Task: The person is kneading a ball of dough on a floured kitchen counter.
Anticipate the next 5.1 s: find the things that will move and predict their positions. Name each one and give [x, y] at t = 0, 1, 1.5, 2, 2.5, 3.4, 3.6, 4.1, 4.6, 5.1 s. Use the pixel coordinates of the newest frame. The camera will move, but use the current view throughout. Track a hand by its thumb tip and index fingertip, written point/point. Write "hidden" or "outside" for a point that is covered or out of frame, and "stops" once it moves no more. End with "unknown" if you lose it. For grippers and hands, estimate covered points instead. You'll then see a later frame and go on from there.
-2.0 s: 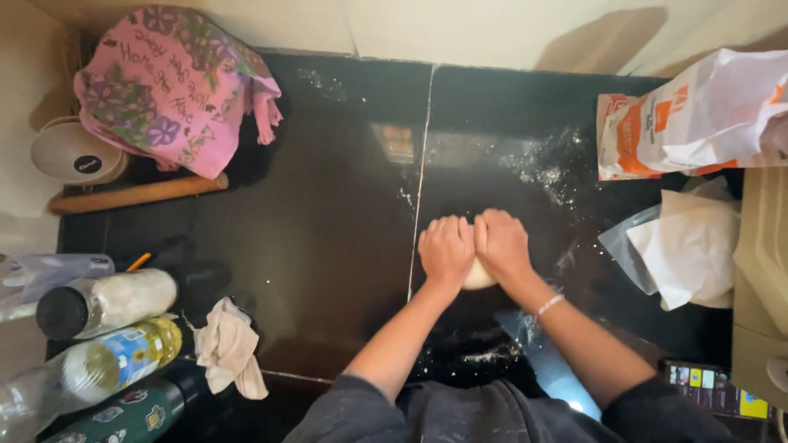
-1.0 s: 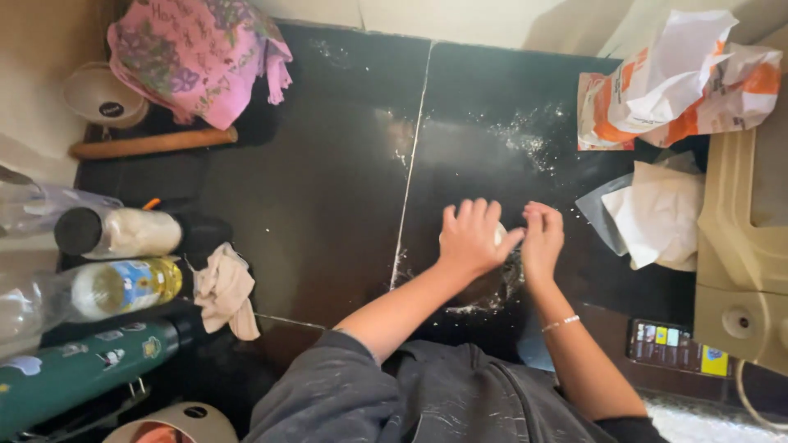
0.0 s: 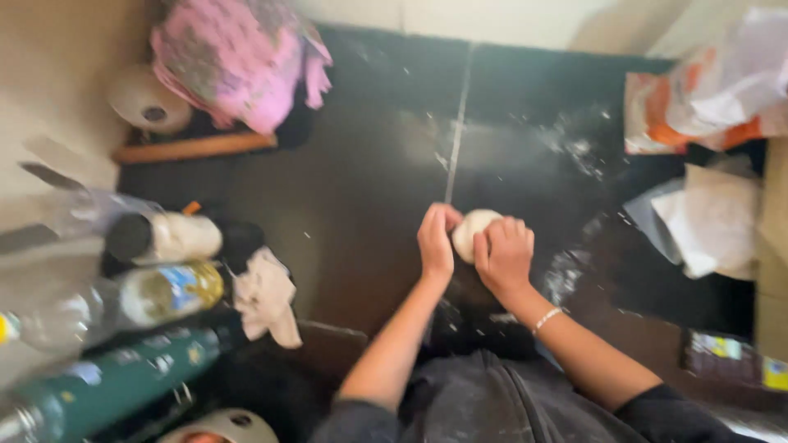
ball of pale dough: [478, 236] [492, 213] [516, 168] [519, 229] [494, 231] [492, 211] [527, 224] [552, 193] [532, 228] [496, 205]
left hand: [440, 211]/[458, 226] [492, 220]/[483, 194] [560, 144]/[545, 111] [546, 201]/[526, 205] [400, 215]/[409, 206] [453, 201]/[456, 185] [538, 207]/[536, 173] [589, 183]/[581, 142] [560, 207]/[551, 210] [400, 195]/[417, 191]
right hand: [472, 234]/[486, 240] [490, 214]/[480, 220] [642, 246]/[621, 243] [570, 230]/[565, 210] [449, 207]/[456, 211] [505, 197]/[513, 205] [550, 218]/[548, 220] [652, 241]/[650, 238] [564, 226]/[561, 213] [434, 204]/[451, 208]

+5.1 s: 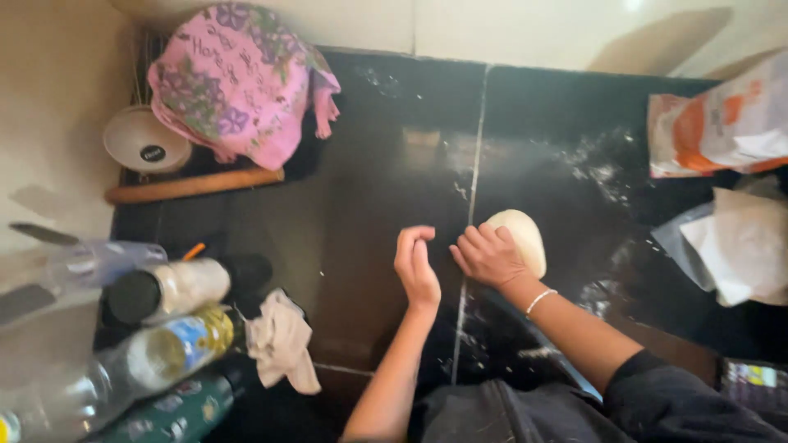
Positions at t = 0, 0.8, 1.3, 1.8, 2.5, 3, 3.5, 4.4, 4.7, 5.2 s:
ball of pale dough: [516, 244] [494, 223] [549, 265] [557, 202] [524, 234] [522, 243] [511, 204] [508, 209] [508, 184] [489, 249]
left hand: [419, 241]/[436, 236] [460, 215]/[457, 202] [587, 259]/[564, 258] [589, 140]/[570, 135] [507, 261]/[503, 255] [471, 229]/[484, 237] [458, 256]/[471, 264] [542, 183]/[531, 159] [544, 136]/[513, 145] [501, 175]/[503, 200]
right hand: [451, 244]/[468, 247] [510, 233]/[506, 221] [656, 281]/[626, 284] [685, 300]/[657, 300] [519, 185]/[518, 184] [481, 249]/[494, 254] [485, 157]/[503, 165] [656, 247]/[623, 260] [567, 238]/[545, 238] [492, 248]/[492, 241]

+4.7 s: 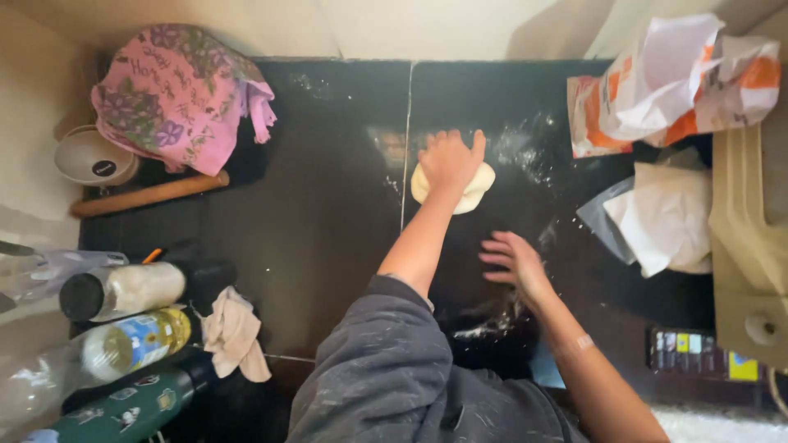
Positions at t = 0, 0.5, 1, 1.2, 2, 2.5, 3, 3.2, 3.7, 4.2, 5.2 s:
ball of pale dough: [453, 183] [429, 248] [449, 223] [445, 211] [451, 209] [454, 211] [439, 251] [450, 237] [458, 204] [443, 239] [441, 230]
left hand: [480, 134]/[456, 144] [426, 175]/[439, 199] [468, 206]/[447, 185] [466, 163]/[448, 160] [414, 211]/[419, 212] [417, 211]/[420, 211] [413, 200]/[418, 199] [406, 202]/[411, 199] [388, 217]/[394, 214] [452, 182]/[441, 191] [447, 193]/[440, 185]
right hand: [512, 233]/[496, 234] [434, 247]/[432, 240] [507, 227]/[500, 212] [517, 225]/[515, 213] [443, 167]/[455, 178] [463, 189]/[476, 204] [432, 230]/[448, 249] [428, 218]/[441, 231] [470, 144]/[479, 155] [472, 234]/[474, 246] [451, 181]/[436, 178]

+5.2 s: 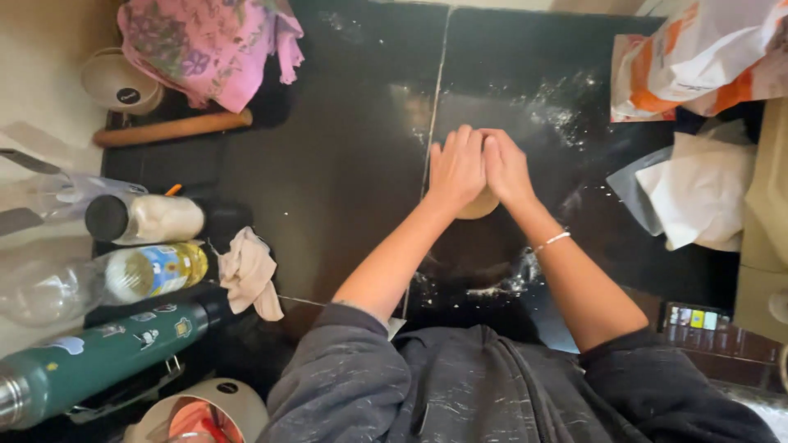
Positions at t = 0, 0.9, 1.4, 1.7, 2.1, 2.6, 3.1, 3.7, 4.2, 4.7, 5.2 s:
ball of pale dough: [475, 192] [480, 177] [480, 205] [480, 230] [478, 193] [475, 191] [478, 246] [489, 174] [488, 235] [506, 188] [495, 165]
left hand: [486, 152]/[479, 144] [510, 152]/[519, 117] [504, 153]/[489, 174] [482, 223]/[491, 190] [494, 155]/[495, 119] [491, 120]/[490, 156] [486, 251]/[487, 216] [479, 102]/[505, 124] [496, 184]/[497, 181] [506, 184]/[507, 165] [497, 98]/[496, 123]
right hand: [493, 139]/[476, 135] [525, 149]/[504, 154] [512, 145]/[490, 147] [484, 228]/[485, 206] [502, 160]/[501, 142] [521, 175]/[519, 185] [485, 254]/[484, 229] [526, 152]/[520, 160] [508, 190]/[493, 183] [521, 181]/[514, 175] [532, 158]/[527, 172]

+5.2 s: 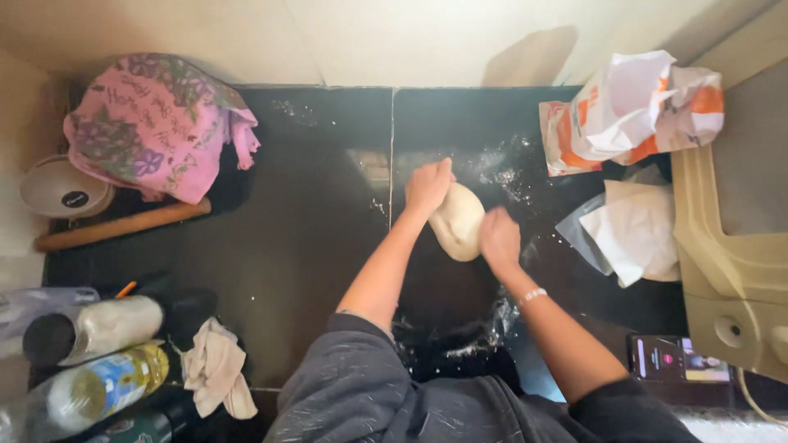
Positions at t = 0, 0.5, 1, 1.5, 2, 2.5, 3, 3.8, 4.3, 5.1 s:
ball of pale dough: [458, 221] [477, 288] [484, 246] [464, 234] [476, 272] [471, 239] [461, 258] [447, 222] [445, 265] [450, 232]
left hand: [449, 160]/[453, 182] [476, 273]/[473, 245] [479, 213]/[473, 181] [461, 176]/[447, 188] [490, 254]/[471, 229] [514, 196]/[488, 181] [467, 217]/[458, 243] [466, 160]/[454, 184] [454, 212]/[450, 236] [470, 172]/[464, 180]
right hand: [492, 212]/[489, 224] [481, 275]/[473, 248] [496, 218]/[487, 211] [500, 225]/[495, 235] [494, 265]/[495, 251] [504, 250]/[511, 240] [461, 284]/[473, 277] [480, 263]/[493, 250] [444, 296]/[462, 289] [473, 260]/[486, 225]

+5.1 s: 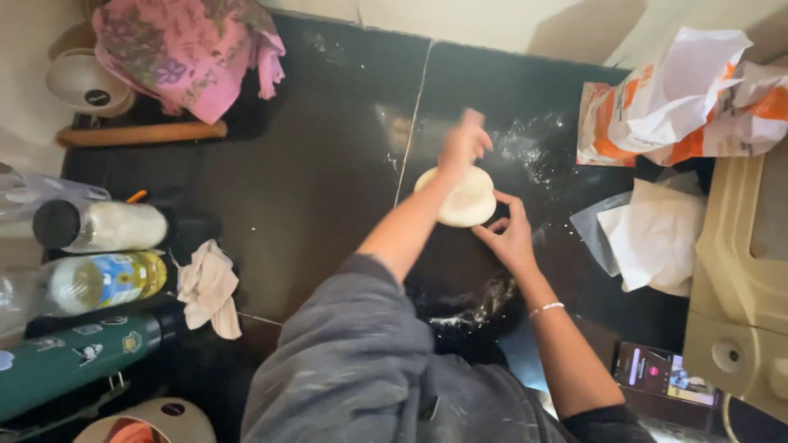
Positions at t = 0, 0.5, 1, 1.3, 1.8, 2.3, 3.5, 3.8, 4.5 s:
ball of pale dough: [459, 197] [440, 235] [447, 206] [456, 198] [444, 236] [477, 194] [448, 197] [450, 196] [447, 220]
left hand: [492, 138]/[484, 147] [467, 200]/[454, 217] [499, 181]/[485, 169] [470, 130]/[460, 154] [491, 228]/[478, 234] [532, 168]/[515, 176] [496, 168]/[471, 176] [433, 131]/[426, 156] [488, 188]/[474, 198]
right hand: [476, 227]/[496, 195] [440, 271]/[463, 257] [471, 251]/[488, 223] [474, 243]/[492, 212] [467, 280]/[474, 275] [492, 228]/[524, 200] [472, 238]/[501, 230] [464, 235]/[483, 216] [461, 271]/[472, 267]

